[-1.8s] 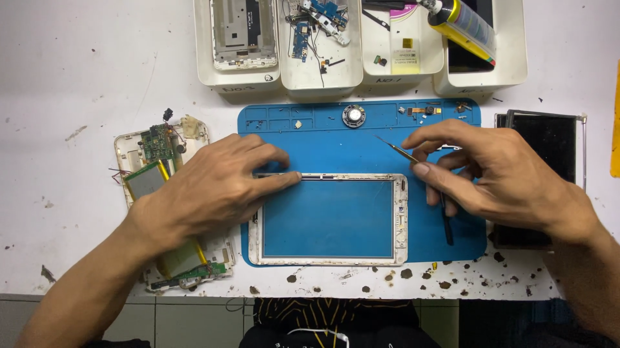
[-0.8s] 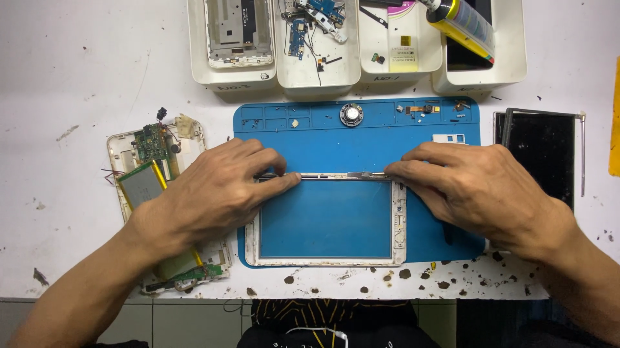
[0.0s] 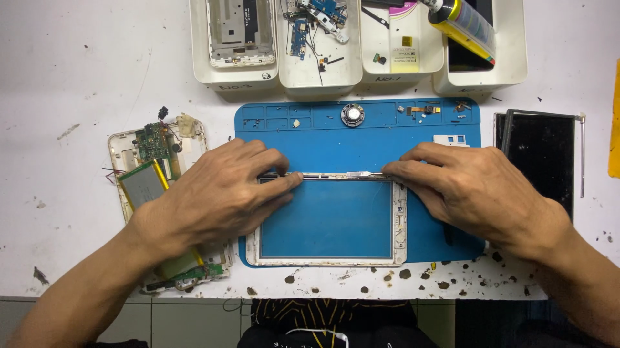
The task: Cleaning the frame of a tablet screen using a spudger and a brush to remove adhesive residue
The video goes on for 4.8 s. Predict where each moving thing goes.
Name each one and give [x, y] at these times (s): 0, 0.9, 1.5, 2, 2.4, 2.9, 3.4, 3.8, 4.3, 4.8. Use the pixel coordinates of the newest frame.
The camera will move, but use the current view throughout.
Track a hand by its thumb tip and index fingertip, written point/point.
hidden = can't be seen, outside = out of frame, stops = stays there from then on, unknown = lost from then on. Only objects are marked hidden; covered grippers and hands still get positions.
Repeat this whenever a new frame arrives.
metal spudger with flat blade: [377, 174] [373, 173] [371, 173] [370, 173] [365, 173] [365, 171] [370, 173] [362, 172] stops
left hand: [290, 196]/[298, 178] [291, 221]/[303, 184] stops

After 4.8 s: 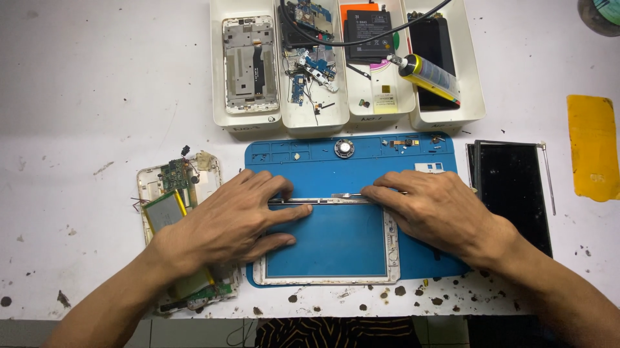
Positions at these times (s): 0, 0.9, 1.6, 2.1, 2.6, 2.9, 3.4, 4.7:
right hand: [381, 201]/[366, 191] [388, 202]/[372, 192] [391, 199]/[370, 188] [393, 199]/[377, 188] [397, 198]/[377, 188] [393, 199]/[375, 188] [392, 201]/[374, 191] [381, 203]/[367, 189]

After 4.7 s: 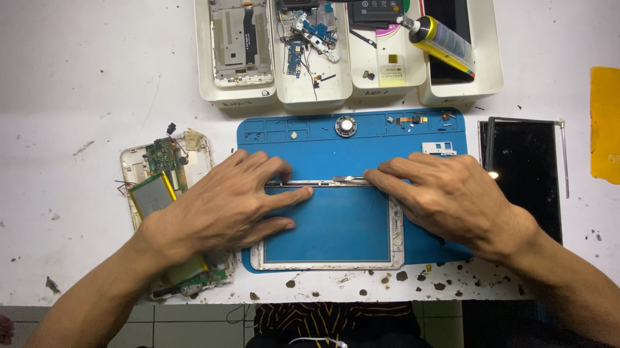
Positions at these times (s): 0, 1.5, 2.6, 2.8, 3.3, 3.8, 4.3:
right hand: [385, 185]/[370, 171] [392, 179]/[366, 171] [387, 184]/[369, 170] [395, 178]/[366, 168] [385, 182]/[380, 184] [384, 175]/[377, 176] [391, 172]/[381, 169]

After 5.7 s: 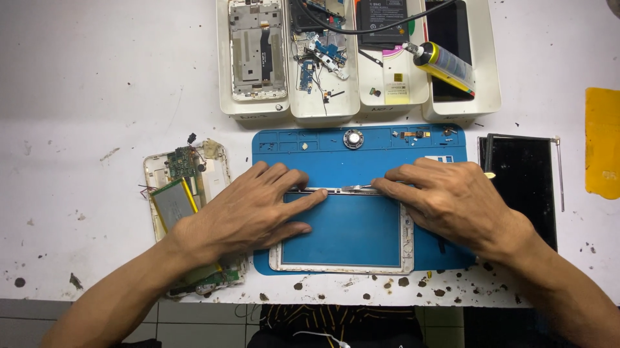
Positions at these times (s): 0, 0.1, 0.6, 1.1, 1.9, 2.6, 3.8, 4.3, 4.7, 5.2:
right hand: [397, 188]/[381, 189] [391, 187]/[376, 190] [392, 189]/[371, 182] [393, 189]/[369, 181] [398, 184]/[371, 182] [402, 184]/[370, 180] [394, 185]/[365, 180] [401, 185]/[370, 179] [404, 191]/[380, 177] [409, 187]/[384, 178]

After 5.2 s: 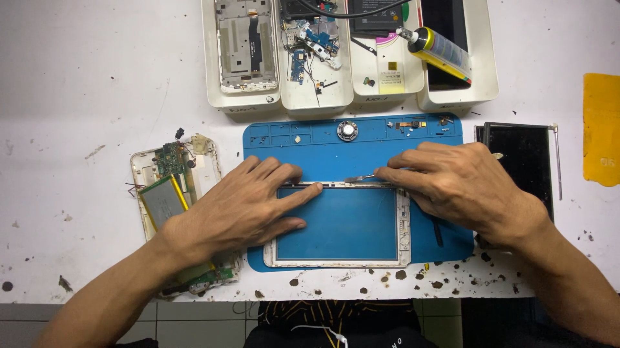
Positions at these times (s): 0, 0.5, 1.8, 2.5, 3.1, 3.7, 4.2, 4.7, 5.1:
right hand: [404, 179]/[378, 170] [405, 180]/[376, 172] [401, 182]/[376, 171] [405, 182]/[377, 172] [403, 180]/[378, 173] [401, 181]/[373, 172] [395, 183]/[373, 173] stops

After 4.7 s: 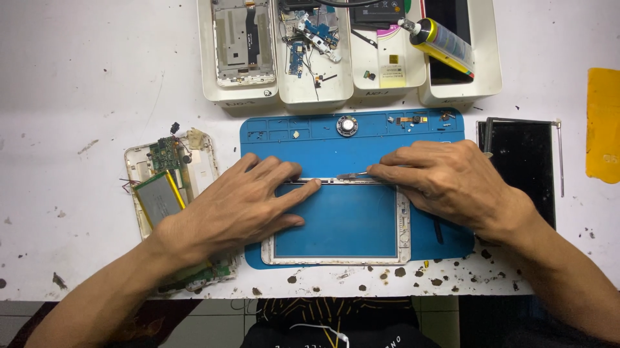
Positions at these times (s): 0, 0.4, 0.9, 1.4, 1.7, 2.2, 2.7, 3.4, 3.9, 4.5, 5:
metal spudger with flat blade: [363, 174] [361, 173] [356, 174] [354, 174] [355, 174] [352, 173] [344, 175] [381, 173] [381, 174] [384, 175] [386, 174]
right hand: [393, 177]/[371, 169] [393, 178]/[369, 168] [392, 177]/[364, 168] [390, 174]/[363, 166] [391, 173]/[363, 167] [394, 168]/[361, 167] [374, 173]/[353, 169] [413, 177]/[389, 167] [416, 178]/[390, 168] stops

